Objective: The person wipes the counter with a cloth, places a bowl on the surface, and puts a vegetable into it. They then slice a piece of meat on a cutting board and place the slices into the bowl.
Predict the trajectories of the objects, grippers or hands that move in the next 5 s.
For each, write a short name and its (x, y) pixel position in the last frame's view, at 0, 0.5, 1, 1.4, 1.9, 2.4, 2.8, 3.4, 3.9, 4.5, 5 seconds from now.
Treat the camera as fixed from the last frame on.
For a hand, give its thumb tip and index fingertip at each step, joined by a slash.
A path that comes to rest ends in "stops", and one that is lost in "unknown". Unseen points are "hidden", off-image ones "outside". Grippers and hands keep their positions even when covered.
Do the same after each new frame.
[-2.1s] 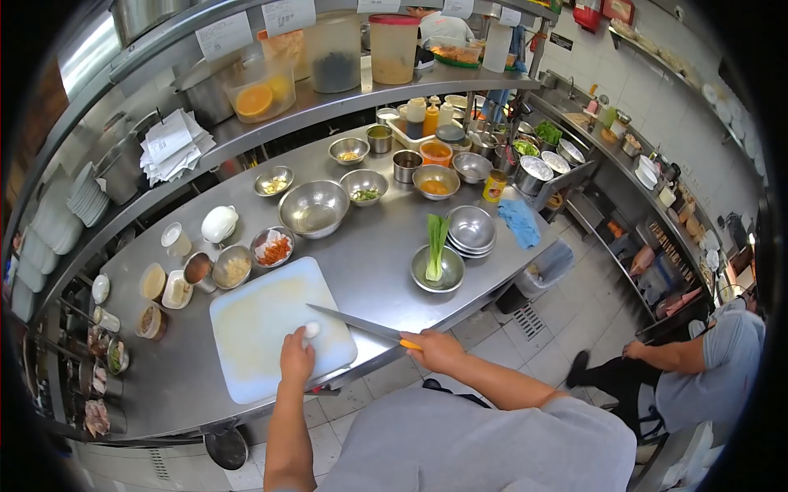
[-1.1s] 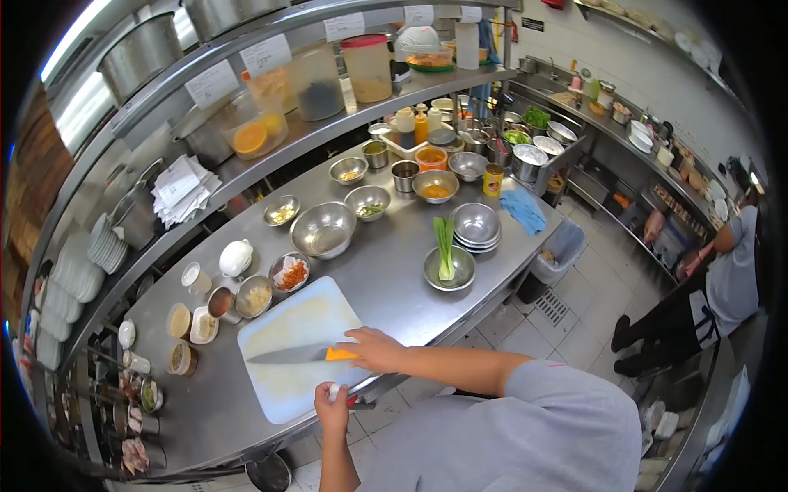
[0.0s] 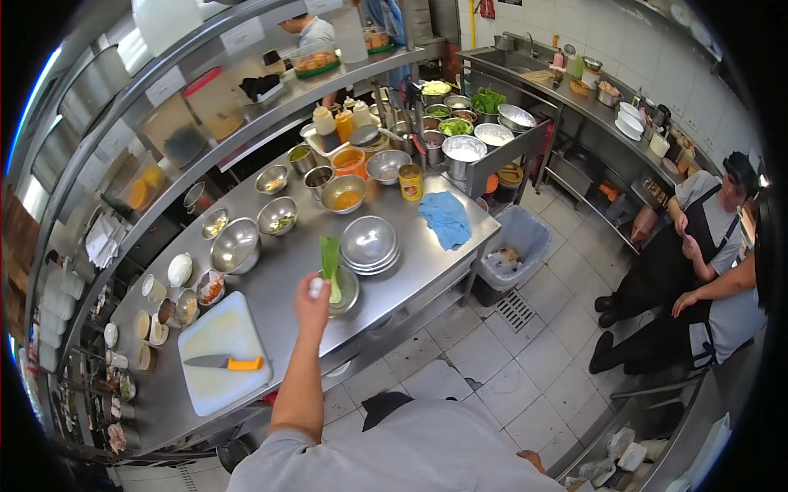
white vegetable slices: (316, 288) hidden hidden hidden (426, 364) (410, 315) (419, 280) (406, 243) (419, 226) stops
steel bowl with bok choy: (336, 290) (317, 293) (349, 285) (359, 303) (421, 305) (405, 261) (412, 230) stops
blue cloth: (445, 218) (445, 218) (445, 218) (445, 218) (445, 218) (445, 218) (445, 218) (445, 218) (448, 212) (443, 221) (458, 181)
left hand: (326, 281)/(314, 274) (318, 290)/(313, 296) (347, 280)/(339, 281) (358, 318)/(360, 323) (432, 320)/(434, 322) (420, 273)/(420, 276) (418, 236)/(424, 245) (422, 208)/(408, 212) (464, 194)/(449, 181) (471, 207)/(452, 195) (470, 176)/(459, 169)
right hand: (515, 449)/(518, 451) (551, 374)/(573, 369) (549, 242)/(552, 241) (533, 145)/(531, 142) (504, 116)/(504, 120) (503, 120)/(503, 124) (498, 123)/(499, 126) stops

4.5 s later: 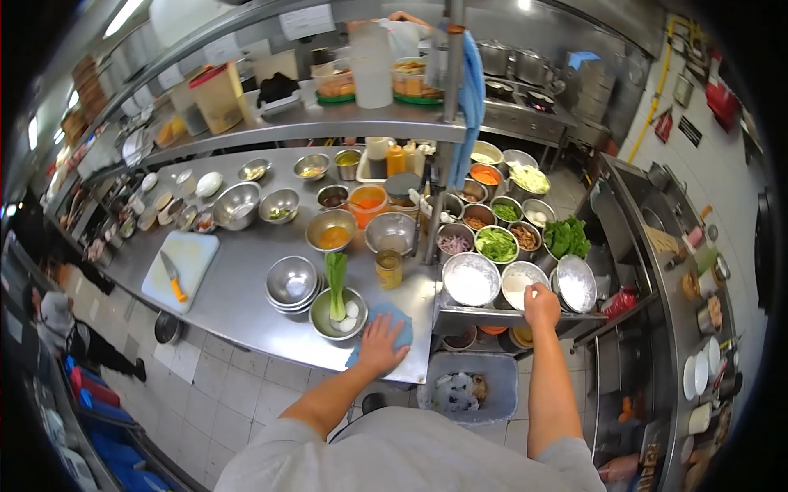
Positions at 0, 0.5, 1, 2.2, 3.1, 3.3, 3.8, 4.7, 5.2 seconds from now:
white vegetable slices: (347, 317) (347, 317) (347, 317) (347, 317) (347, 317) (347, 317) (347, 317) (362, 340) (336, 395)
steel bowl with bok choy: (339, 314) (339, 314) (339, 314) (339, 314) (339, 314) (339, 314) (339, 314) (352, 336) (326, 392)
blue cloth: (387, 330) (419, 311) (406, 323) stops
left hand: (406, 346)/(401, 319) (407, 325)/(406, 308) (374, 361)/(375, 355) (384, 361)/(379, 361) (371, 349)/(369, 349) (372, 345)/(369, 347) (368, 343)/(367, 342) (350, 353)/(351, 345) (324, 413)/(326, 408)

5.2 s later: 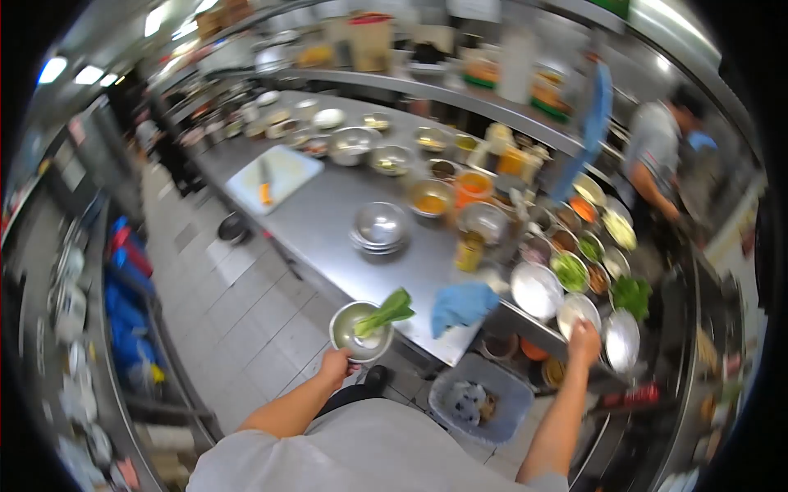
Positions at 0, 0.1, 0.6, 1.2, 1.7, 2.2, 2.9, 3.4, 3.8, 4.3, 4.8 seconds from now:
white vegetable slices: (368, 338) (355, 342) (254, 348) (223, 305) (235, 256) (232, 228) (202, 197) (224, 231) (259, 251) (282, 251) (313, 227)
steel bowl with bok choy: (361, 332) (348, 336) (247, 342) (217, 295) (229, 245) (225, 219) (196, 188) (219, 219) (253, 237) (274, 236) (308, 216)
left hand: (349, 349)/(352, 347) (334, 353)/(338, 350) (238, 354)/(242, 352) (147, 313)/(154, 311) (170, 296)/(167, 294) (198, 363)/(201, 371) (183, 271)/(184, 273) (195, 270)/(202, 263) (198, 271)/(204, 269) (214, 266)/(218, 265) (257, 235)/(267, 228)
right hand: (579, 317)/(582, 321) (578, 316)/(582, 320) (372, 342)/(381, 322) (219, 306)/(214, 296) (230, 252)/(229, 244) (224, 221)/(223, 215) (186, 193)/(187, 186) (200, 228)/(203, 223) (228, 245)/(231, 243) (245, 245)/(250, 243) (271, 249)/(285, 238)

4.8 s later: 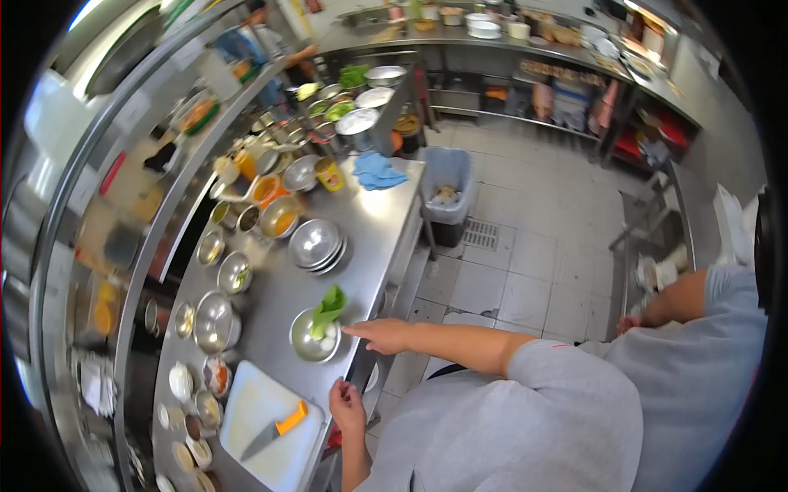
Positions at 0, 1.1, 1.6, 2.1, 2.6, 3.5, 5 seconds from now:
white vegetable slices: (325, 339) (325, 339) (316, 344) (304, 344) (300, 357) stops
steel bowl with bok choy: (315, 335) (315, 335) (306, 338) (298, 338) (286, 352) stops
left hand: (354, 385)/(340, 378) (329, 362)/(291, 352) (323, 361)/(310, 356) (323, 359)/(305, 353) (322, 366)/(288, 359) (342, 384)/(319, 372) (305, 339)/(299, 328)
right hand: (368, 343)/(349, 326) (529, 420)/(537, 423) (505, 366)/(512, 360) (525, 384)/(533, 385) (408, 334)/(405, 317) (347, 349)/(345, 315) (347, 348)/(345, 313)

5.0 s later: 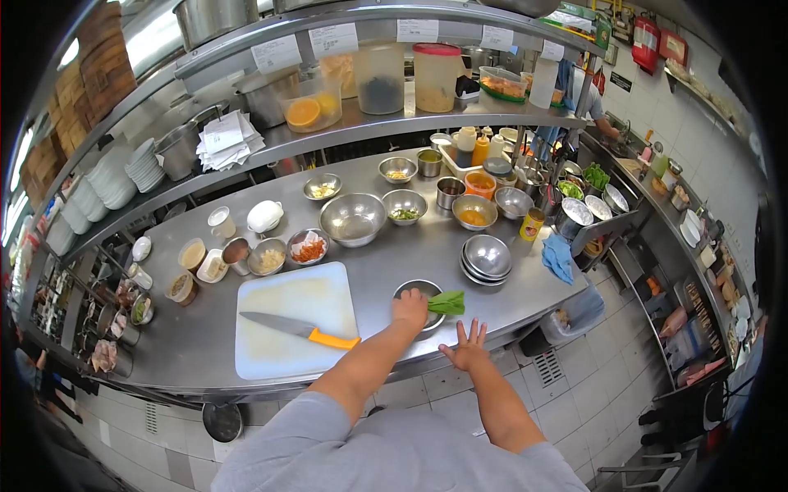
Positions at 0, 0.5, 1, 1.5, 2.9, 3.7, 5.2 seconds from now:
white vegetable slices: (418, 316) (418, 316) (418, 316) (418, 316) (291, 476) outside (166, 478)
steel bowl with bok choy: (419, 305) (419, 305) (419, 305) (419, 305) (283, 466) outside (153, 470)
left hand: (422, 307)/(424, 295) (401, 319)/(375, 297) (397, 365)/(395, 336) (402, 363)/(395, 334) (286, 471)/(291, 470) outside/(257, 491) (179, 489)/(181, 485)
right hand: (440, 344)/(461, 321) (439, 345)/(460, 320) (441, 343)/(461, 319) (440, 344)/(461, 320) (387, 411)/(403, 397) outside/(277, 477) (197, 471)/(188, 465)

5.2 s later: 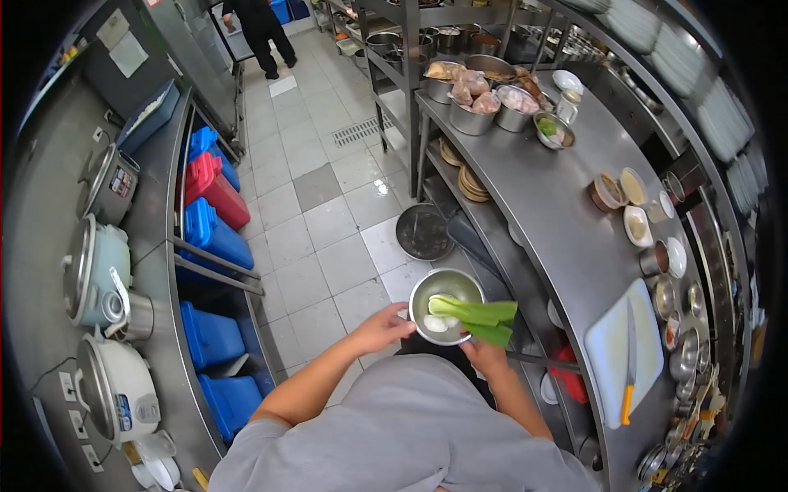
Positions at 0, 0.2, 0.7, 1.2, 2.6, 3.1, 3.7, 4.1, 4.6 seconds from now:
white vegetable slices: (438, 322) (424, 229) (397, 134) (492, 167) (598, 284) (604, 398) (622, 443) (644, 425) (654, 425)
steel bowl with bok choy: (447, 306) (428, 215) (406, 129) (504, 162) (606, 288) (613, 405) (628, 449) (650, 426) (659, 424)
piece of cooked meat: hidden hidden (521, 70) (521, 70) (551, 86) (612, 247) (634, 331) (621, 328) (634, 364)
left hand: (409, 325)/(404, 308) (330, 292)/(322, 287) (286, 305)/(286, 315) (311, 112)/(308, 109) (557, 92)/(560, 81) (626, 253)/(624, 242) (635, 329)/(639, 321) (627, 325)/(638, 312) (629, 374)/(648, 357)
right hand: (459, 339)/(463, 325) (444, 252)/(445, 240) (410, 161)/(413, 152) (493, 191)/(505, 183) (575, 306)/(584, 306) (581, 419)/(589, 418) (600, 457)/(604, 459) (629, 437)/(635, 436) (633, 435)/(643, 430)

